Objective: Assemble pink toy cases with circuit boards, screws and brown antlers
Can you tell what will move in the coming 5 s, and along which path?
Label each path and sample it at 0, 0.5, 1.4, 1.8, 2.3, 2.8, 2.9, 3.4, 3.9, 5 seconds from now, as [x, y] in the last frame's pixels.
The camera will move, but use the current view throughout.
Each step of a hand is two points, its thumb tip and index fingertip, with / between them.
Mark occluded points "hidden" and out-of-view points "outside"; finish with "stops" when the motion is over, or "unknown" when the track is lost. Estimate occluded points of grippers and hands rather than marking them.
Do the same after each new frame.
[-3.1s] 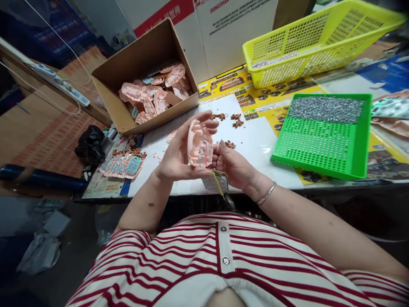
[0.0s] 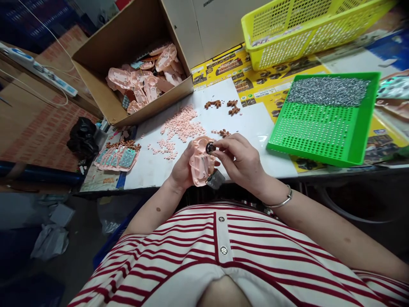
pink plastic toy case shell: [201, 164] [204, 165] [206, 167] [207, 167] [207, 168] [210, 169] [209, 169] [194, 157] [202, 177] [212, 179]
green circuit board with wired speaker: [216, 179] [222, 182] [222, 173] hidden hidden hidden hidden [214, 166] [215, 160] [217, 149]
left hand: [191, 140]/[210, 141] [196, 140]/[214, 141] [201, 147]/[216, 143] [201, 146]/[217, 143] [203, 142]/[216, 144] [209, 145]/[219, 145] [215, 149]/[218, 147] [192, 138]/[191, 137] [200, 151]/[209, 157] [215, 169]/[215, 167]
right hand: [215, 152]/[210, 148] [215, 153]/[211, 148] [213, 154]/[211, 148] [215, 152]/[207, 146] [214, 153]/[206, 145] [214, 153]/[206, 148] [214, 154]/[205, 149] [214, 178]/[209, 150] [212, 173]/[209, 157] [216, 139]/[218, 141]

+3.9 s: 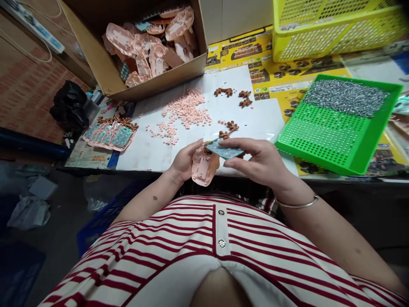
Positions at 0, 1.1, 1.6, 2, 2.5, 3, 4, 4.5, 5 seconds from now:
pink plastic toy case shell: [204, 166] [214, 169] [215, 167] [214, 166] [216, 167] [216, 169] [214, 163] [214, 160] [214, 159]
green circuit board with wired speaker: [224, 150] [227, 139] [231, 140] [241, 144] [237, 141] [232, 142] [222, 158] stops
left hand: [207, 139]/[214, 147] [219, 160]/[218, 158] [221, 159]/[220, 157] [220, 160]/[220, 154] [222, 161]/[221, 156] [221, 153]/[220, 156] [216, 147]/[219, 143] [215, 147]/[215, 140] [215, 148]/[214, 140]
right hand: [220, 164]/[217, 147] [228, 127]/[228, 131] [229, 140]/[236, 135] [242, 134]/[247, 135] [240, 129]/[240, 129] [228, 138]/[233, 130] [222, 154]/[230, 152] [220, 155]/[229, 156] [221, 154]/[229, 155]

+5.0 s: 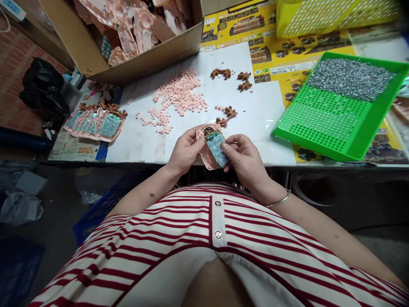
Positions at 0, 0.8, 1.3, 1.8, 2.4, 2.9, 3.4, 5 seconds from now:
pink plastic toy case shell: [211, 148] [210, 149] [209, 151] [211, 152] [213, 144] [212, 146] [212, 145] [256, 135]
green circuit board with wired speaker: [217, 148] [214, 149] [213, 152] [212, 153] [213, 146] [212, 147] [212, 146] [256, 135]
left hand: [212, 136]/[210, 127] [216, 140]/[214, 132] [214, 141]/[215, 134] [217, 145]/[218, 138] [224, 144]/[219, 128] [224, 144]/[218, 131] [223, 142]/[221, 132] [275, 132]/[267, 124]
right hand: [219, 142]/[227, 144] [214, 145]/[222, 146] [209, 167]/[207, 135] [206, 169]/[212, 137] [208, 160]/[214, 130] [212, 158]/[216, 130] [216, 149]/[215, 129] unknown

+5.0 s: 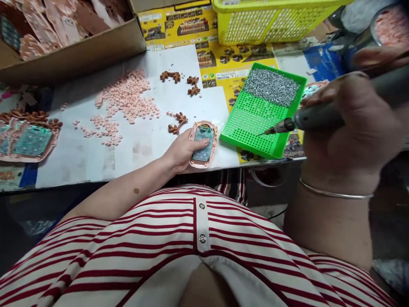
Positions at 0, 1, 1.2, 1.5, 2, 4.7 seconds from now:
dark electric screwdriver: hidden [304, 86] [304, 86] [306, 86] [304, 87] [281, 97]
left hand: [215, 142]/[212, 133] [217, 142]/[214, 131] [217, 142]/[215, 131] [217, 142]/[215, 131] [218, 142]/[215, 131] [204, 153]/[208, 136]

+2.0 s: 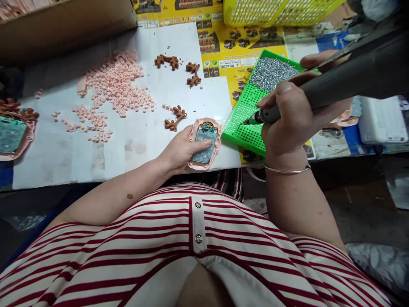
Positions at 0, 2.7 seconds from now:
dark electric screwdriver: [332, 84] [329, 101]
left hand: [220, 143]/[216, 129] [204, 153]/[209, 134]

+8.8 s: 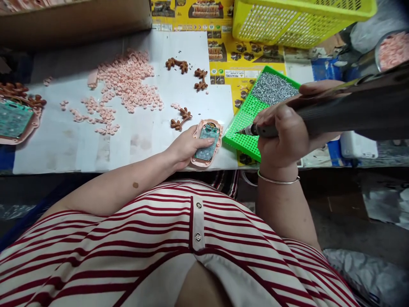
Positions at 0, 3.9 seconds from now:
pink plastic toy case shell: [206, 143] [140, 156]
green circuit board with wired speaker: [206, 144] [140, 157]
left hand: [219, 142]/[217, 130] [146, 154]/[148, 142]

